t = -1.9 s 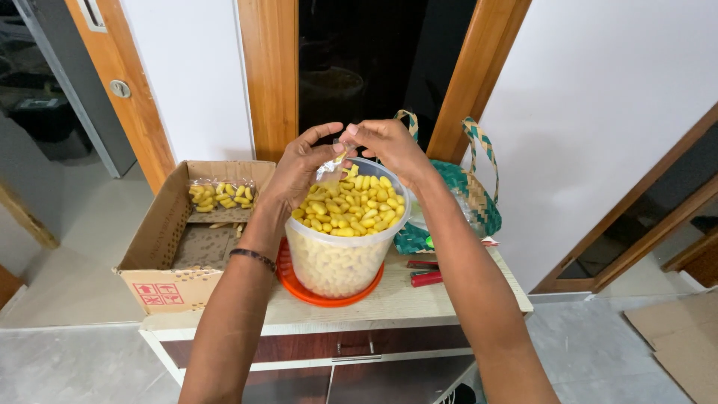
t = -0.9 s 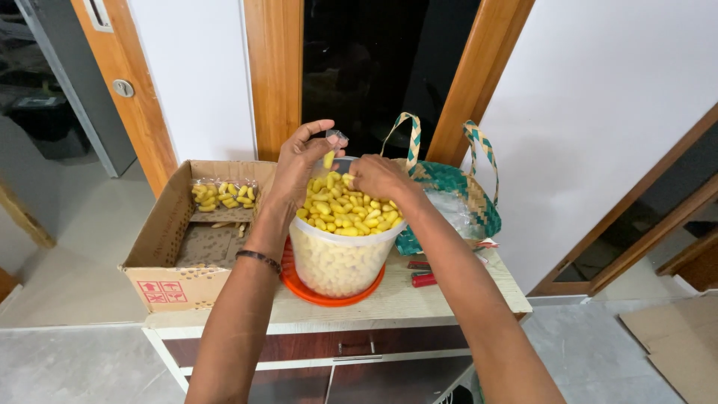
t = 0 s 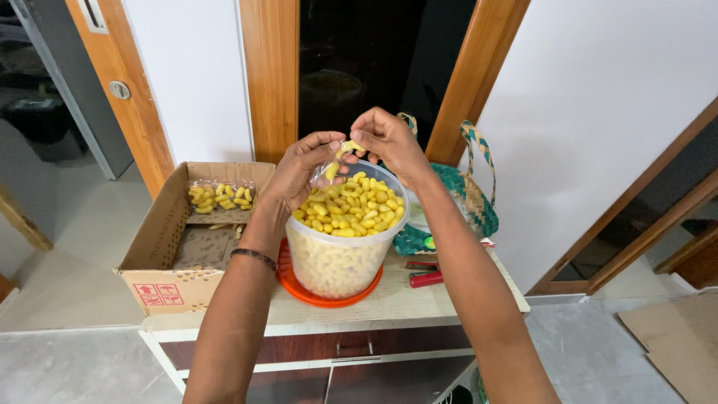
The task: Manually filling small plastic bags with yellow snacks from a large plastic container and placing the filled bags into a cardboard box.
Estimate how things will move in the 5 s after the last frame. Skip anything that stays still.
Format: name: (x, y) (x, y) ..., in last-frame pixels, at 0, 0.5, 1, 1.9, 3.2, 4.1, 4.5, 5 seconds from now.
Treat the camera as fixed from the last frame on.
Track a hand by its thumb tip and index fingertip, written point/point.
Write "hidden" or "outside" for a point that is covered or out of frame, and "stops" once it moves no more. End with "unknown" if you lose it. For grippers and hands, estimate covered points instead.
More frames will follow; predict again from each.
yellow snack piece: (332, 171) (324, 172) (321, 168) (319, 171) (319, 171) (319, 173) (320, 171) (317, 166)
small bunch of yellow snack pieces: (351, 147) (336, 150) (334, 148) (336, 154) (338, 152) (336, 159) (339, 151) (335, 152)
left hand: (342, 145)/(346, 138) (330, 136)/(341, 136) (331, 137)/(332, 135) (331, 139)/(332, 138) (332, 137)/(333, 139) (337, 143)/(338, 140) (337, 140)/(338, 138) (332, 135)/(335, 134)
right hand: (350, 136)/(352, 128) (336, 150)/(342, 136) (344, 147)/(346, 138) (341, 154)/(341, 143) outside/(451, 403) (347, 156)/(342, 148) (350, 154)/(351, 144) (332, 167)/(340, 148)

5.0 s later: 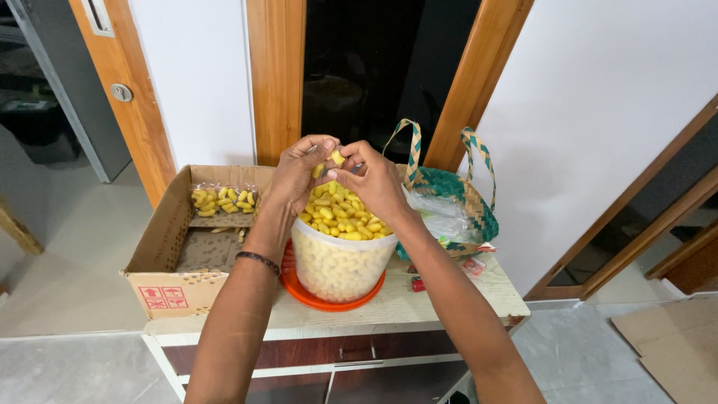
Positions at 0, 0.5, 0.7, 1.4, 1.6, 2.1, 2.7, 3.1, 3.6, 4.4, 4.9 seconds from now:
small clear plastic bag: (329, 164) (339, 169) (337, 169) (335, 170) (336, 176) (338, 182) (344, 157) (343, 153) (348, 161) stops
small bunch of yellow snack pieces: (337, 157) (345, 160) (343, 161) (339, 164) (340, 168) (337, 181) hidden hidden hidden hidden hidden
yellow snack piece: hidden hidden hidden hidden hidden hidden hidden hidden (368, 153) (354, 152) (347, 148)
left hand: (334, 141)/(337, 139) (339, 152)/(340, 145) (340, 152)/(341, 147) (341, 149)/(340, 147) (343, 152)/(341, 150) (346, 157)/(345, 153) (346, 156)/(344, 150) (341, 155)/(340, 143) (343, 167)/(345, 152) (345, 165)/(347, 148) (347, 165)/(347, 146)
right hand: (333, 172)/(341, 154) (348, 168)/(352, 156) (347, 170)/(349, 158) (346, 167)/(347, 157) (353, 163)/(352, 159) (354, 163)/(353, 166) (374, 155)/(375, 146) (359, 196)/(351, 196) (375, 156)/(370, 144) (363, 149)/(360, 145) (355, 150)/(355, 144)

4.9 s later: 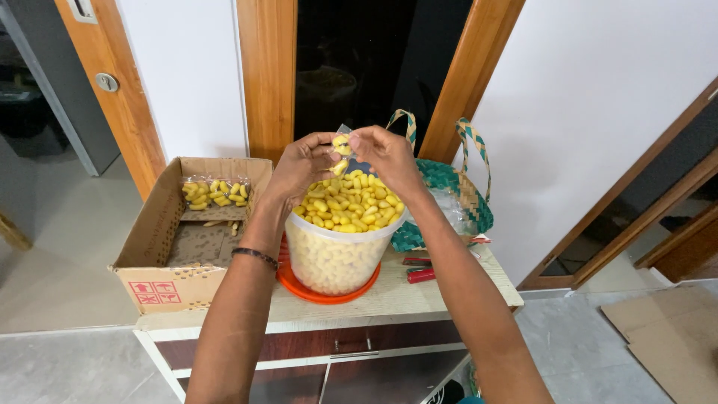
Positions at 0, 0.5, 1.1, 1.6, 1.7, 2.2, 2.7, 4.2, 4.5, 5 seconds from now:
small clear plastic bag: (341, 151) (339, 155) (329, 165) (334, 155) (333, 153) (331, 151) (330, 154) (334, 156) stops
left hand: (341, 158)/(341, 137) (338, 144)/(340, 139) (338, 150)/(338, 148) (338, 147)/(338, 148) (336, 146)/(335, 145) (333, 143)/(333, 139) (337, 142)/(335, 139) stops
right hand: (349, 142)/(349, 136) (351, 144)/(346, 138) (338, 163)/(335, 152) (364, 153)/(362, 150) (366, 160)/(361, 157) (361, 151)/(361, 141) (355, 135)/(359, 130) (360, 141)/(365, 141) (356, 143)/(362, 142) (353, 146)/(359, 143)

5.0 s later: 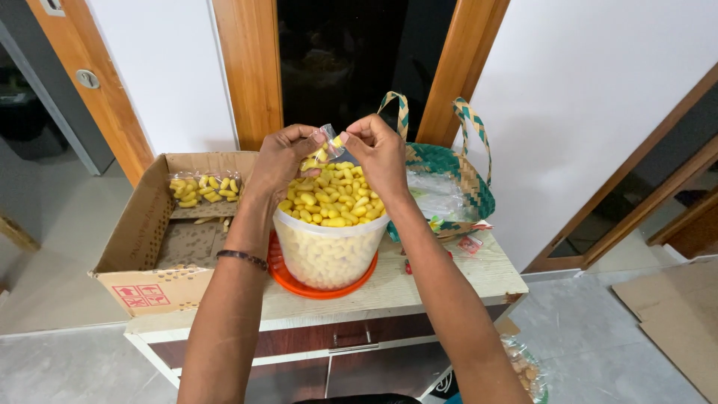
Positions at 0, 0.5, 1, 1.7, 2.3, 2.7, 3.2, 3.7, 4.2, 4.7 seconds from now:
yellow snack piece: (338, 141) (338, 140) (341, 139) (338, 140) (338, 144) (342, 153) (342, 143) (345, 149) (338, 164) (338, 164)
right hand: (340, 134)/(347, 130) (344, 132)/(348, 127) (345, 133)/(350, 126) (343, 135)/(347, 126) (343, 140)/(342, 131) (343, 140)/(340, 134) (345, 134)/(352, 125) (350, 143)/(345, 137) (345, 153)/(325, 139) (333, 158)/(327, 151)

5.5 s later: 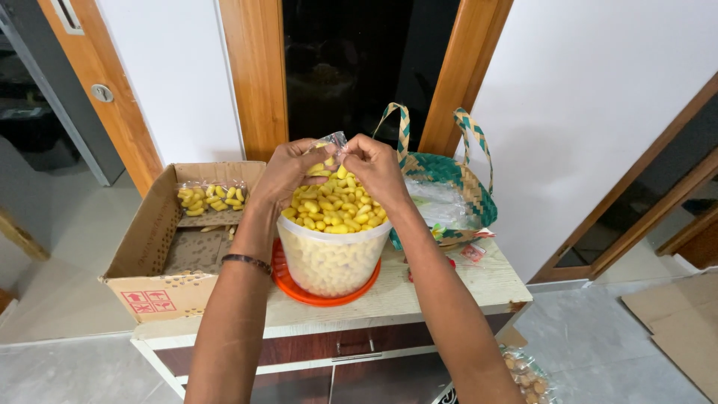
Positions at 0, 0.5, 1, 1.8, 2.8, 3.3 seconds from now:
small clear plastic bag: (326, 156) (321, 167) (323, 165) (322, 165) (194, 202) hidden
left hand: (336, 148)/(336, 148) (326, 147)/(330, 150) (330, 150)/(332, 149) (331, 152)/(330, 148) (207, 194)/(212, 186) (198, 184)/(208, 183)
right hand: (343, 159)/(337, 153) (337, 163)/(330, 152) (339, 157)/(331, 146) (334, 160)/(334, 153) (315, 196)/(312, 191) (318, 195)/(313, 190)

